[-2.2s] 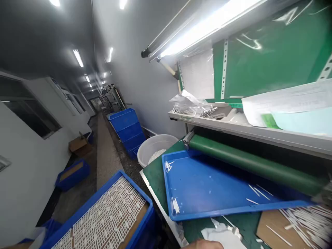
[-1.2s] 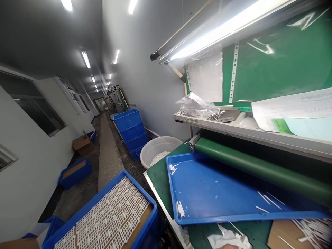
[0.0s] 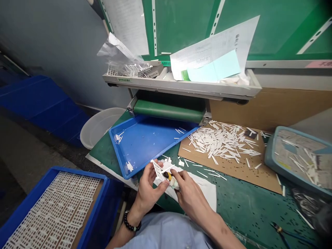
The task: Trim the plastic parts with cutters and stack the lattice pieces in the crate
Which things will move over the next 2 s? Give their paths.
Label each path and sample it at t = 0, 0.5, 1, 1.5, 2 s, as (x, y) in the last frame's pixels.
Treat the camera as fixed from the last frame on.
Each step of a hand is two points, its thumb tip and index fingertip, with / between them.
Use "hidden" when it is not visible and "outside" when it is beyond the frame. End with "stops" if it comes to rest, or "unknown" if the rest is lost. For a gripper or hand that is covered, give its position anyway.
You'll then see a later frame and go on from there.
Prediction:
white plastic lattice piece: (159, 171) (159, 170) (160, 171) (162, 170) (166, 170)
left hand: (166, 180)/(157, 162) (166, 179)/(157, 162) (167, 178)/(159, 165) (170, 178)/(162, 164) (174, 177)/(166, 165)
right hand: (182, 189)/(170, 171) (178, 189)/(168, 175) (177, 187)/(172, 182) (185, 188)/(175, 176) (179, 189)/(177, 183)

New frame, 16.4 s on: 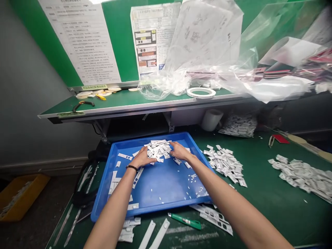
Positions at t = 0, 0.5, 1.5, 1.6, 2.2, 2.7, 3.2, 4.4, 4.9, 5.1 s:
white plastic strip with holes: (138, 177) (138, 177) (138, 177) (138, 177) (138, 177) (134, 189) (145, 181) (145, 172) (170, 174) (173, 176)
left hand: (156, 161)/(148, 147) (157, 156)/(151, 145) (137, 176)/(135, 172) (136, 178)/(136, 176) (117, 179)/(123, 176) (119, 188)/(123, 189) (140, 183)/(140, 177) (122, 188)/(117, 180) (117, 197)/(122, 187) outside
right hand: (171, 152)/(170, 142) (168, 149)/(165, 146) (167, 161)/(166, 158) (169, 163)/(169, 163) (140, 174)/(134, 174) (137, 179)/(136, 182) (144, 176)/(144, 177) (152, 170)/(150, 169) (173, 180)/(174, 176) (174, 186)/(178, 180)

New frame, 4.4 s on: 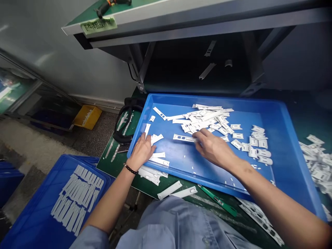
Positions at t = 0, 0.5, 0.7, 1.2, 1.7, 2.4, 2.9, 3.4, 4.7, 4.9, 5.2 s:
white plastic strip with holes: (185, 138) (222, 154) (227, 159) (286, 178) (284, 178) (256, 178) (256, 178) hidden hidden hidden hidden
white plastic strip with holes: hidden hidden hidden hidden hidden hidden (218, 138) (247, 168) hidden hidden hidden
long white plastic strip: hidden hidden hidden hidden hidden hidden hidden hidden (163, 132) (160, 144) (158, 144)
white plastic strip with holes: hidden hidden hidden hidden hidden hidden hidden hidden (188, 126) (186, 127) (180, 125)
left hand: (154, 145)/(150, 135) (156, 167)/(162, 156) outside (165, 164)/(167, 152) (162, 148)/(159, 144) (203, 129)/(200, 122) (216, 145)/(214, 137) (204, 139)/(204, 137) (172, 124)/(174, 123) (175, 128)/(175, 125) (174, 127)/(175, 125)
right hand: (197, 141)/(193, 137) (228, 165)/(231, 160) (228, 172)/(234, 167) (299, 193)/(302, 188) (292, 161)/(279, 156) (239, 139)/(232, 135) (217, 131)/(217, 135) (248, 157)/(254, 161) (192, 137)/(193, 128) (189, 142)/(190, 132) (189, 134)/(184, 131)

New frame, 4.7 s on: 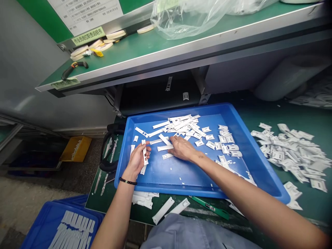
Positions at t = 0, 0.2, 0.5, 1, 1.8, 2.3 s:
long white plastic strip: (145, 152) (145, 165) (144, 164) (144, 164) (144, 164) hidden
white plastic strip with holes: (165, 141) (164, 142) (158, 142) (155, 141) (150, 170) (136, 158)
left hand: (148, 144)/(150, 143) (152, 147)/(152, 143) (153, 145)/(154, 143) (132, 149)/(133, 147) (129, 163)/(129, 159) (137, 148)/(140, 145)
right hand: (170, 150)/(170, 141) (169, 156)/(168, 146) (166, 148)/(163, 146) (162, 153)/(154, 147) (151, 165)/(152, 158) (145, 161)/(145, 157)

